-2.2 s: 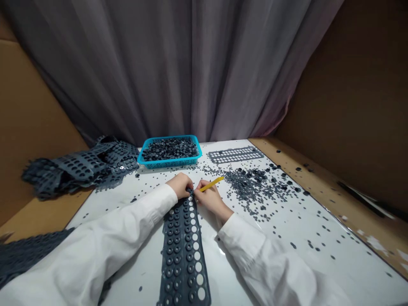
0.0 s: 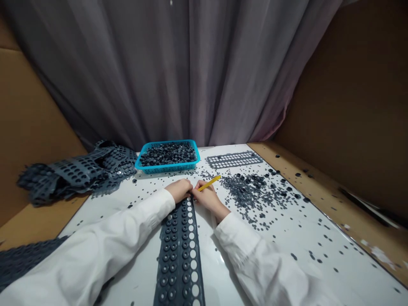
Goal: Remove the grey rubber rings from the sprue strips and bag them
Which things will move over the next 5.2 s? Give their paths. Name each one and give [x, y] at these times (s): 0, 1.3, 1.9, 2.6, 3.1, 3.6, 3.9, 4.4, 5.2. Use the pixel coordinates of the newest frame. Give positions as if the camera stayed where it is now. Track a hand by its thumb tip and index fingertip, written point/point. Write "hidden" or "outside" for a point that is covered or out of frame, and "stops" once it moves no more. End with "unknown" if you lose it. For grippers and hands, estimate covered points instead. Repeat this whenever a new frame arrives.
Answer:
yellow craft knife: [209, 184] [210, 181] [210, 181] [202, 200] [206, 187] [223, 170] [209, 182] [219, 190] [237, 174]
grey rubber sprue strip with rings: [179, 242] [180, 241] [180, 230] stops
handful of grey rubber rings: hidden hidden hidden [174, 194] [177, 194] [165, 149] [187, 162] [187, 172] hidden
grey rubber ring: hidden hidden hidden hidden hidden hidden hidden [193, 171] [203, 165]
left hand: [189, 196]/[191, 196] [195, 187]/[193, 183] [185, 168]/[182, 170] [177, 181]/[182, 186] [176, 182]/[184, 187] [164, 143]/[169, 140] [183, 155]/[191, 152] [182, 162]/[193, 155] [176, 140]/[175, 136]
right hand: [195, 192]/[197, 191] [196, 187]/[198, 187] [195, 186]/[198, 187] [181, 185]/[196, 181] [188, 178]/[199, 177] [208, 158]/[218, 164] [199, 169]/[212, 169] [198, 170]/[214, 172] [206, 161]/[224, 161]

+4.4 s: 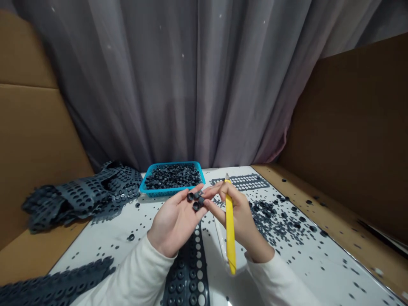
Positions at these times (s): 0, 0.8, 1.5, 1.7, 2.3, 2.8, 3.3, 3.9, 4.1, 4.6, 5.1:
yellow craft knife: [230, 225] [247, 207] [268, 243] [276, 242] [240, 277] [240, 280] [270, 263] [267, 260] [269, 260] [271, 241] [264, 214]
grey rubber ring: [201, 200] [212, 195] [192, 226] [183, 229] [183, 236] [184, 237] [184, 236] [185, 232] [185, 230] [186, 231] hidden
left hand: [190, 190]/[200, 182] [182, 163]/[181, 159] [197, 232]/[196, 222] [189, 238]/[185, 226] [184, 240]/[183, 236] [187, 240]/[184, 242] [187, 239]/[183, 242] [189, 236]/[183, 242] [188, 234]/[183, 238] [190, 240]/[190, 225] [174, 184]/[172, 185]
right hand: [207, 201]/[224, 204] [215, 192]/[232, 191] [228, 201]/[217, 195] [231, 213]/[209, 195] [203, 264]/[193, 261] [199, 257]/[192, 257] [203, 247]/[200, 245] [200, 242]/[199, 240] [204, 235]/[201, 233] [211, 216]/[210, 214] [218, 195]/[218, 195]

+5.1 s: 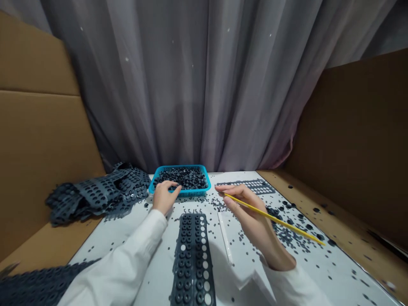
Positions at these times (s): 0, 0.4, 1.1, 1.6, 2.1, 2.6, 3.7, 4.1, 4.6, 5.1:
yellow craft knife: [270, 217] [276, 198] [246, 291] outside outside outside outside outside outside outside
grey rubber sprue strip with rings: [193, 264] [193, 264] [193, 264] [194, 285] [194, 283] [194, 288] [194, 280] [194, 284] stops
grey rubber ring: hidden hidden hidden hidden hidden hidden hidden hidden outside [180, 293]
left hand: [182, 186]/[180, 187] [181, 165]/[177, 161] outside outside outside outside outside outside [183, 304]/outside [182, 290]/[183, 294]
right hand: [226, 198]/[225, 198] [241, 183]/[241, 185] [211, 287]/[211, 290] outside outside outside outside outside outside outside

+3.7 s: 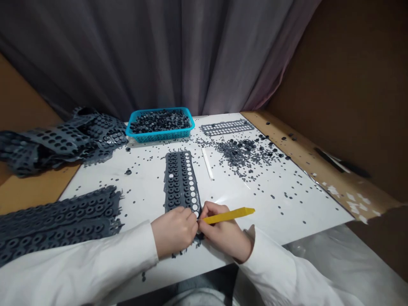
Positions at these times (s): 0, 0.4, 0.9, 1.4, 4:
yellow craft knife: [226, 216] [227, 216] [230, 216] [240, 233] [214, 208]
left hand: [193, 226]/[191, 228] [179, 204]/[179, 207] [172, 203]/[177, 206] [171, 197]/[173, 200] [125, 193]/[131, 185]
right hand: [204, 222]/[204, 224] [202, 222]/[203, 224] [200, 223]/[204, 224] [204, 218]/[200, 219] [206, 161]/[202, 163]

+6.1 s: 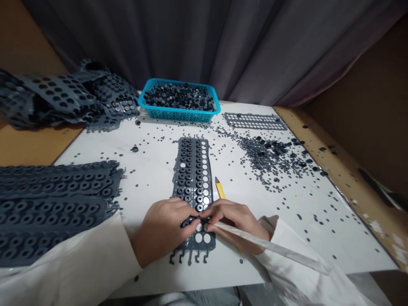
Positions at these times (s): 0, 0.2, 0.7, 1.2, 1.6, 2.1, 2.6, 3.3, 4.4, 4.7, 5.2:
yellow craft knife: [227, 212] [227, 212] [227, 212] [227, 212] [227, 212] [227, 212] [227, 212] [266, 215] [236, 226] [236, 224] [243, 211]
white craft knife: [268, 246] [268, 247] [268, 253] [266, 249] [267, 252] [279, 253] [238, 214] [269, 210] stops
left hand: [195, 219]/[196, 220] [195, 218]/[195, 220] [195, 216]/[195, 223] [194, 215]/[195, 222] [195, 216]/[196, 222] [196, 218]/[197, 222] [197, 215]/[202, 213] [198, 224]/[204, 219] [193, 217]/[198, 225] [196, 216]/[199, 223] [200, 210]/[200, 209]
right hand: [210, 229]/[210, 230] [210, 228]/[210, 229] [212, 229]/[210, 231] [210, 231]/[211, 231] [211, 230]/[210, 232] [217, 214]/[218, 217] [233, 180]/[225, 182] [233, 196]/[237, 206] [213, 215]/[214, 225] [214, 215]/[215, 226] [216, 204]/[216, 213]

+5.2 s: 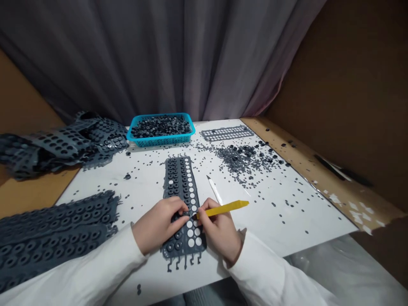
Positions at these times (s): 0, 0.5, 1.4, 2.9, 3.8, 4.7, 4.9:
yellow craft knife: [222, 209] [223, 211] [222, 214] [223, 199] [217, 197] [216, 198] [219, 195]
grey rubber sprue strip with rings: [181, 201] [181, 202] [182, 201] [182, 202] [183, 201] [182, 190] [182, 190]
left hand: [186, 216]/[188, 216] [188, 218]/[190, 219] [184, 194]/[185, 196] [187, 195]/[187, 196] [189, 185]/[190, 187] [177, 115]/[177, 112] [177, 113]/[176, 112]
right hand: [200, 208]/[202, 216] [200, 210]/[201, 218] [199, 209]/[202, 218] [200, 197]/[202, 203] [199, 196]/[200, 200] [194, 193]/[197, 200] [198, 190]/[199, 196]

